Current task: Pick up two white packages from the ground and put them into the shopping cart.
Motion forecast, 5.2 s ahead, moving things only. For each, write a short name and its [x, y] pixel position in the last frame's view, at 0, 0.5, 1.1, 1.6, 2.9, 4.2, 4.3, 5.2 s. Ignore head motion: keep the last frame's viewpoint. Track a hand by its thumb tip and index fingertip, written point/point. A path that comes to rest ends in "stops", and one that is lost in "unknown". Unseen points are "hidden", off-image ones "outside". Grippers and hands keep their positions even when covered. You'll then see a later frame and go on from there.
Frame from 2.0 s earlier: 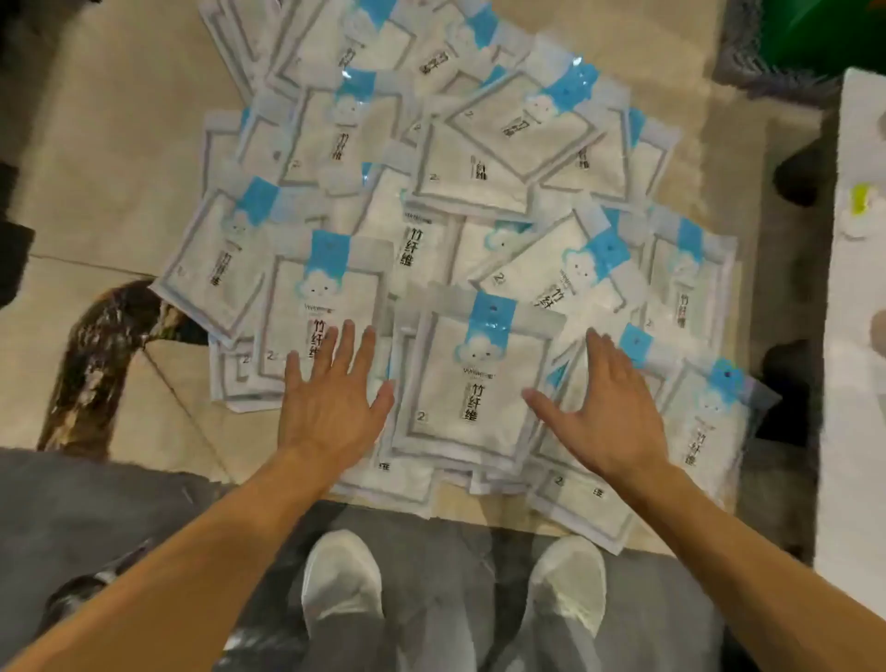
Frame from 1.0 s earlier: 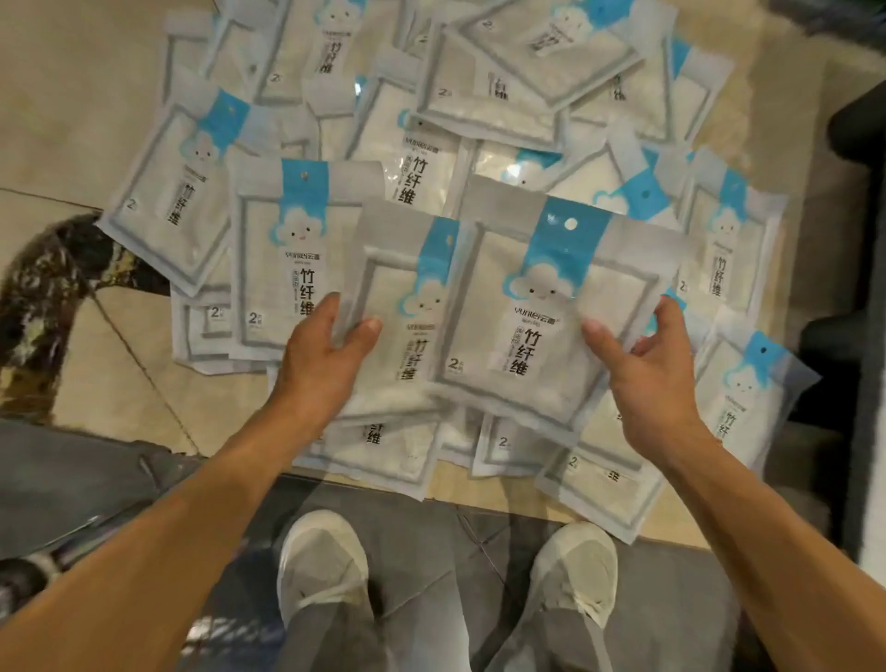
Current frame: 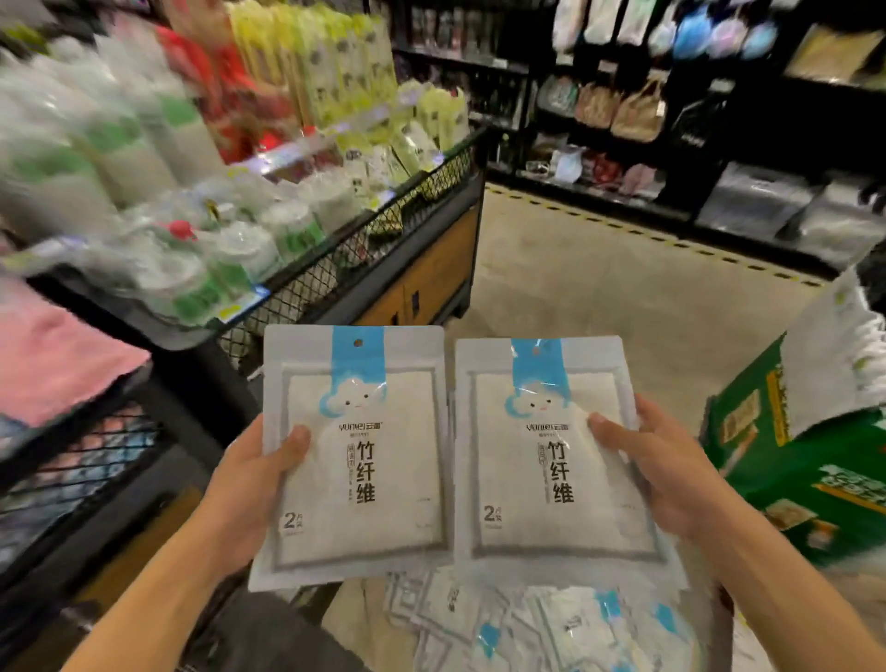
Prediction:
white cloth package with blue tab: [356, 457] outside hidden hidden hidden outside outside hidden
white cloth package with blue tab: [556, 460] [175, 461] hidden outside outside outside stops
right hand: [588, 421]/[591, 391] [246, 347]/[247, 291] unknown

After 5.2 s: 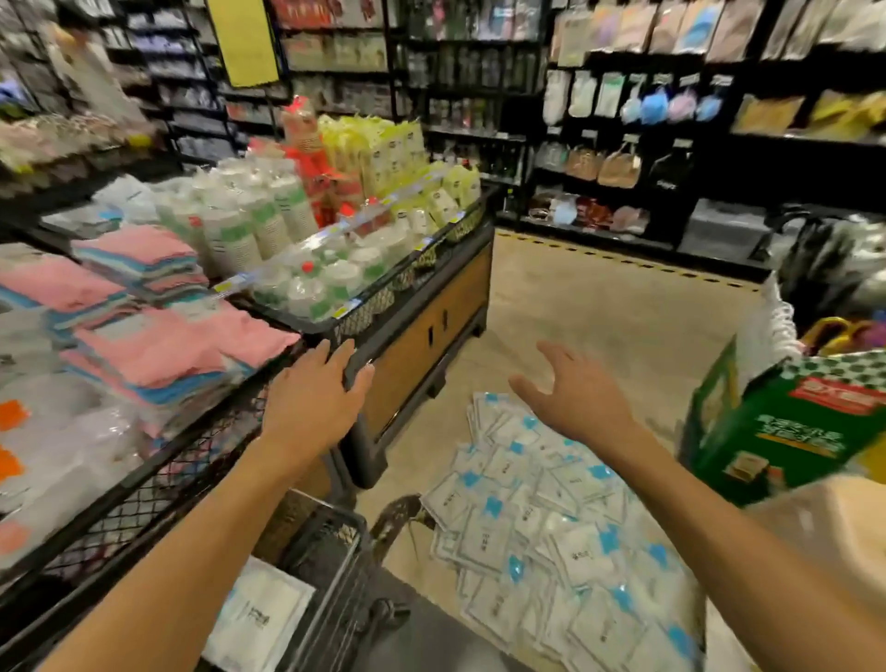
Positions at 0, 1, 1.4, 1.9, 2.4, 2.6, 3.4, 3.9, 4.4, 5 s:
white cloth package with blue tab: [584, 554] [584, 554] [584, 554] [584, 554] [588, 552] [581, 553] [574, 537] [583, 458] [513, 331] [313, 361]
white cloth package with blue tab: [664, 651] [664, 651] [664, 651] [664, 651] [665, 670] [661, 670] [648, 619] [678, 505] [628, 339] [467, 296]
left hand: [371, 364]/[349, 338] [619, 410]/[610, 389] [597, 477]/[592, 457] [587, 549]/[579, 524] [588, 561]/[577, 519] [579, 549]/[573, 529] [569, 534]/[569, 520] [575, 451]/[575, 440] [503, 324]/[498, 313] [306, 365]/[271, 361]
right hand: [512, 372]/[539, 335] [752, 491]/[788, 493] [681, 561]/[716, 564] [650, 634]/[680, 650] [661, 664]/outside [657, 664]/outside [661, 621]/[669, 617] [695, 504]/[700, 503] [645, 330]/[648, 324] [479, 275]/[471, 260]

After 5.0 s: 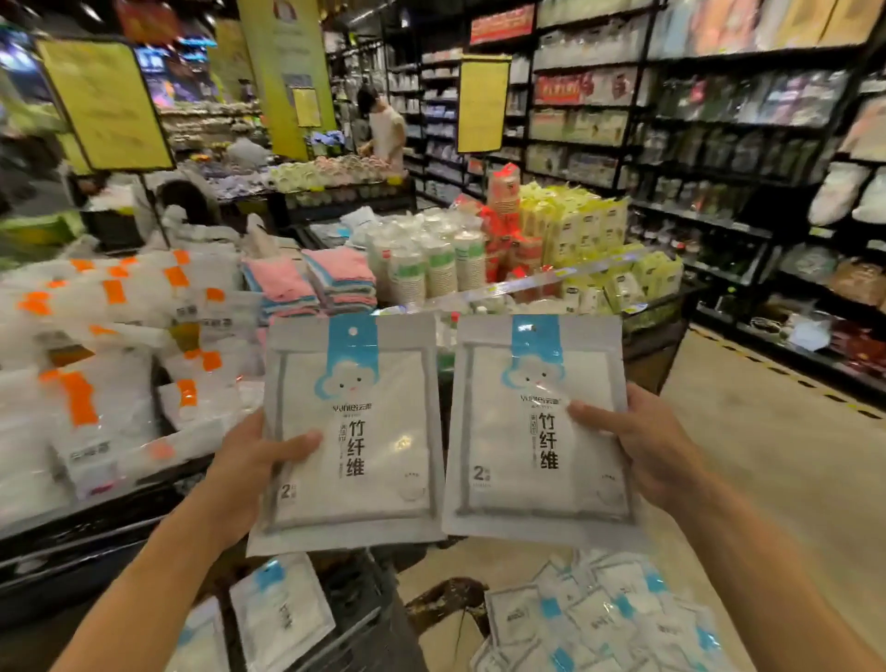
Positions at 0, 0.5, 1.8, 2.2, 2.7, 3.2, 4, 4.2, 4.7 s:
white cloth package with blue tab: [352, 432] [14, 630] outside outside outside stops
white cloth package with blue tab: [540, 430] [302, 521] [263, 579] [277, 610] [284, 616] stops
left hand: [333, 438]/[321, 415] outside outside/[85, 658] outside outside [148, 666]/[125, 655] [2, 530]/outside outside [245, 531]/[252, 481]
right hand: [568, 409]/[571, 385] [314, 495]/[325, 461] [257, 553]/[267, 541] [273, 595]/[281, 583] [280, 606]/[300, 577] [260, 581]/[287, 548] [166, 479]/[202, 440] [159, 472]/[208, 427] [367, 569]/[436, 522]

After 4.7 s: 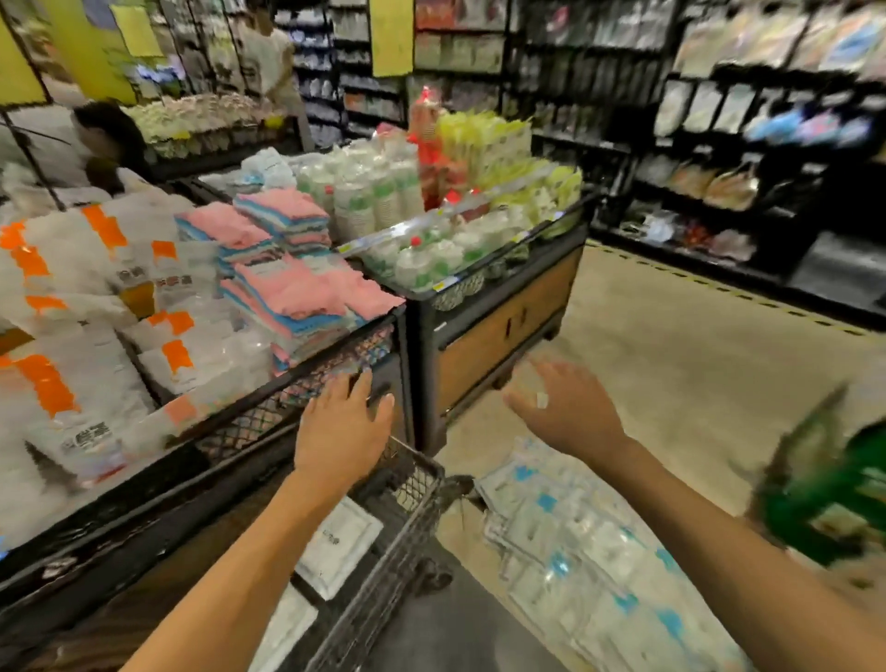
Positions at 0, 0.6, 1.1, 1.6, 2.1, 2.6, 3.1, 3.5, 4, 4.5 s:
white cloth package with blue tab: hidden [536, 527] [536, 527] [536, 527] [536, 527] [535, 527] [550, 505] [561, 425] [503, 301] [422, 278]
white cloth package with blue tab: hidden [614, 549] [614, 549] [614, 549] [614, 549] [618, 553] [619, 538] [637, 450] [608, 309] [526, 259]
left hand: [389, 395]/[364, 368] [609, 373]/[590, 343] [605, 381]/[590, 367] [561, 454]/[551, 435] [541, 518]/[526, 494] [534, 523]/[524, 511] [548, 499]/[544, 491] [556, 419]/[550, 413] [488, 298]/[488, 292] [412, 273]/[371, 275]
right hand: [502, 388]/[530, 353] [750, 407]/[785, 390] [742, 432]/[782, 430] [658, 490]/[689, 496] [620, 538]/[658, 545] [622, 547]/[640, 560] [632, 544]/[637, 537] [652, 450]/[656, 442] [625, 307]/[624, 298] [543, 242]/[535, 231]

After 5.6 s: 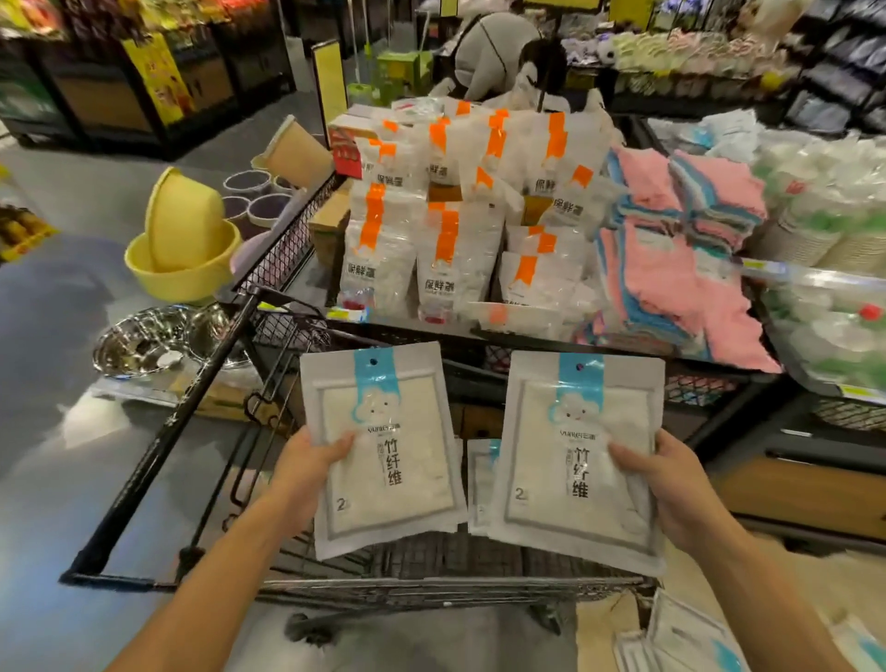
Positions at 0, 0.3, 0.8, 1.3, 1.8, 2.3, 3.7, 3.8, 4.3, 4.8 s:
white cloth package with blue tab: [383, 449] [401, 441] [416, 462] [425, 476] [428, 481] [428, 481] [428, 481] [428, 481] hidden hidden
white cloth package with blue tab: [579, 460] [563, 454] [521, 474] [508, 486] [506, 488] [506, 488] hidden hidden hidden hidden
left hand: [354, 436]/[355, 420] [375, 435]/[373, 423] [400, 462]/[396, 456] [414, 476]/[400, 480] [419, 459]/[401, 442] [416, 411]/[399, 395] outside outside outside outside
right hand: [607, 449]/[609, 431] [582, 440]/[585, 428] [532, 459]/[537, 456] [518, 481]/[524, 476] [513, 464]/[538, 452] [534, 417]/[554, 397] outside outside unknown

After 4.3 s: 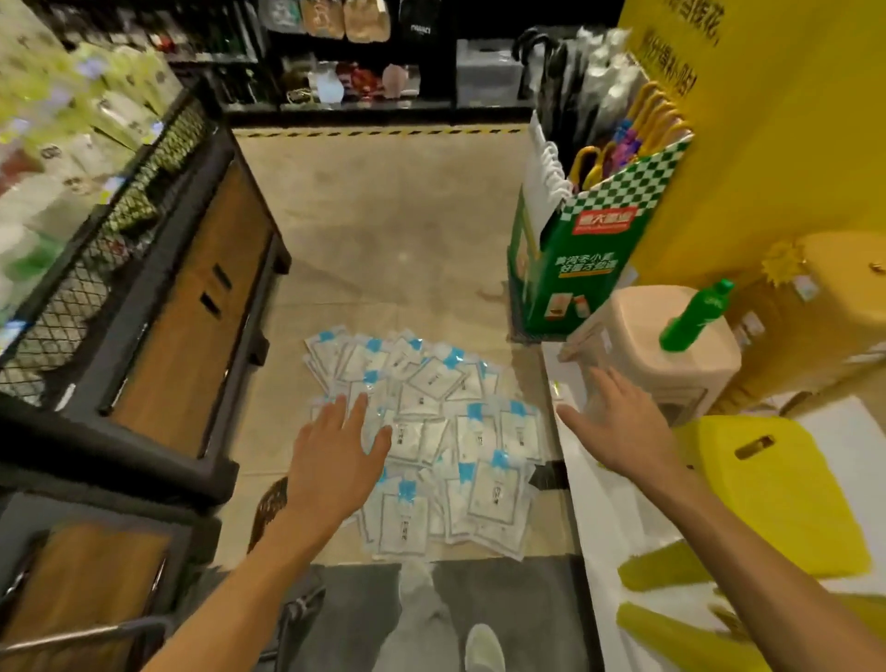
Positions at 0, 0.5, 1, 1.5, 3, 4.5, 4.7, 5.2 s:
white cloth package with blue tab: [458, 502] [458, 502] [458, 502] [458, 502] [318, 354] hidden hidden outside
white cloth package with blue tab: [496, 489] [496, 489] [496, 489] [496, 489] [437, 337] outside outside outside
left hand: [386, 423]/[359, 391] [434, 413]/[417, 386] [451, 480]/[435, 461] [460, 505]/[435, 482] [291, 358]/[293, 348] unknown
right hand: [554, 399]/[590, 367] [554, 423]/[586, 407] [522, 473]/[546, 455] [499, 489]/[529, 479] [455, 317]/[453, 301] outside outside outside

